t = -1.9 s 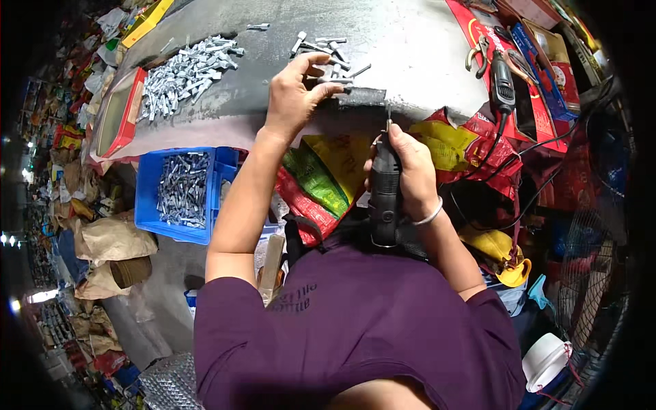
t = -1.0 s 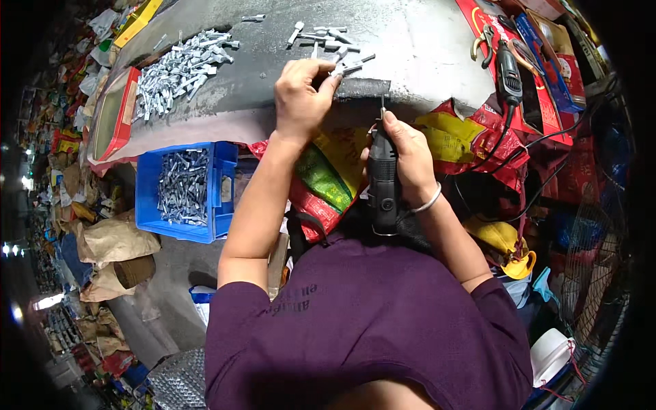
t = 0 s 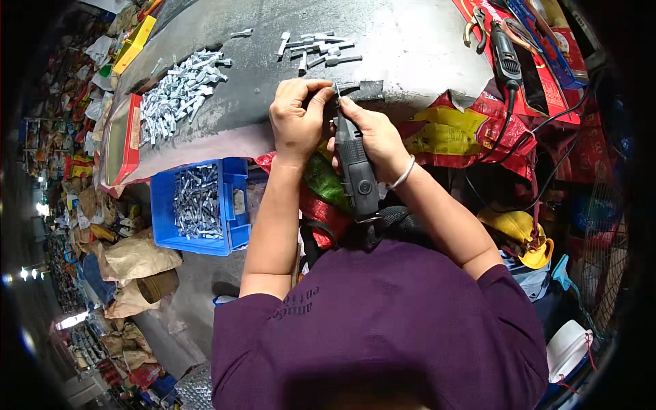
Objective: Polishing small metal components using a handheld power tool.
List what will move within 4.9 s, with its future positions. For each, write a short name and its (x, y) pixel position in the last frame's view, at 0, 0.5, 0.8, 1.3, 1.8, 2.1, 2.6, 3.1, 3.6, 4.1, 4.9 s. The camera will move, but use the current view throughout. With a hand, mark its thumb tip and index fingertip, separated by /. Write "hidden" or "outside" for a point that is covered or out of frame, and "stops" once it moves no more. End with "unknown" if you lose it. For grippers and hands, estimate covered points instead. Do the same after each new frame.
black handheld rotary tool: (355, 164) (370, 171) (360, 168) (378, 179) (387, 178) (374, 177) (361, 169) (370, 174) (350, 168) (371, 180) (374, 175)
small grey metal pin: (346, 86) (346, 88) (347, 90) (268, 76) hidden hidden hidden hidden hidden hidden hidden
small grey metal pin: (302, 64) (302, 64) (302, 64) (302, 64) (308, 63) (347, 88) (350, 90) (343, 87) (341, 91) (213, 62) hidden
small grey metal pin: (283, 43) (283, 43) (283, 43) (283, 43) (283, 43) (283, 43) (283, 43) (283, 43) (283, 43) (283, 43) (349, 86)
left hand: (325, 94)/(326, 86) (324, 101)/(329, 92) (327, 108)/(333, 100) (268, 83)/(267, 76) (299, 75)/(295, 75) (329, 104)/(332, 95) (329, 106)/(336, 99) (326, 86)/(323, 88) (324, 85)/(316, 90) (223, 46)/(218, 51) (329, 98)/(334, 88)
right hand: (349, 99)/(338, 129) (362, 104)/(348, 134) (350, 100)/(337, 135) (368, 107)/(355, 138) (379, 110)/(363, 140) (367, 107)/(354, 137) (352, 101)/(340, 131) (362, 106)/(351, 134) (343, 102)/(336, 130) (363, 115)/(354, 142) (369, 107)/(359, 135)

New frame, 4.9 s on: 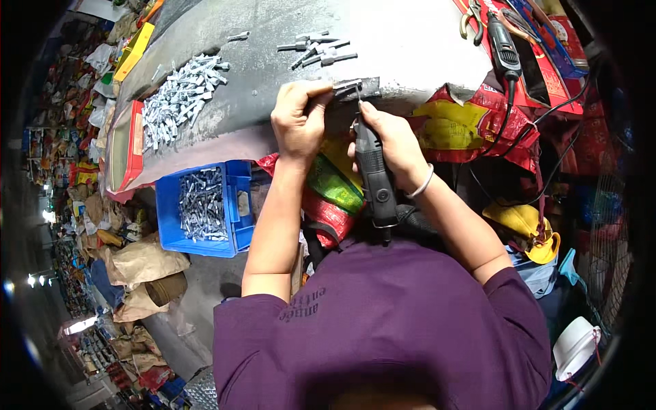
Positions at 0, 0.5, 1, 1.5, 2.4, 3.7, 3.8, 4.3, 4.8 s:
black handheld rotary tool: (374, 173) (358, 168) (368, 174) (355, 169) (378, 182) (372, 170) (371, 175) (355, 169) (351, 168)
small grey metal pin: (293, 47) (293, 47) (293, 47) (293, 47) (293, 32) (340, 90) stops
left hand: (327, 98)/(331, 88) (327, 100)/(333, 91) (326, 91)/(325, 88) (330, 92)/(326, 91) (299, 37)/(296, 21) (320, 97)/(323, 89) stops
right hand: (367, 105)/(358, 134) (353, 102)/(343, 130) (361, 107)/(350, 136) (348, 101)/(336, 130) (369, 118)/(359, 145) (364, 102)/(355, 133) (361, 105)/(352, 136) (344, 101)/(333, 130) (345, 99)/(334, 129)

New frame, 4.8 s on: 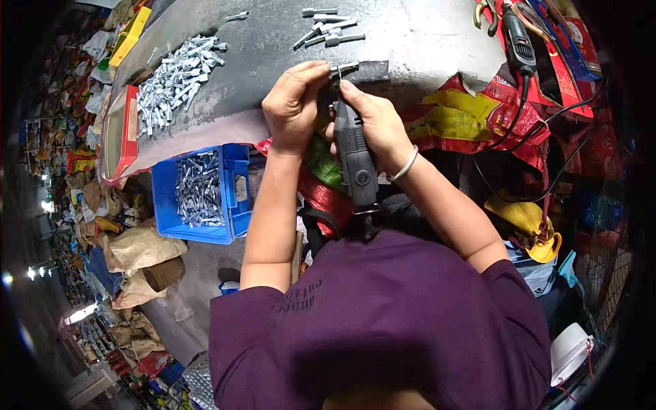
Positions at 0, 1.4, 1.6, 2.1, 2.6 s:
black handheld rotary tool: (355, 155) (379, 161) (358, 156) (380, 158) hidden
small grey metal pin: (305, 38) (346, 73) stops
right hand: (350, 81)/(338, 112) (371, 90)/(359, 120) (350, 87)/(341, 119) (373, 86)/(361, 117) unknown

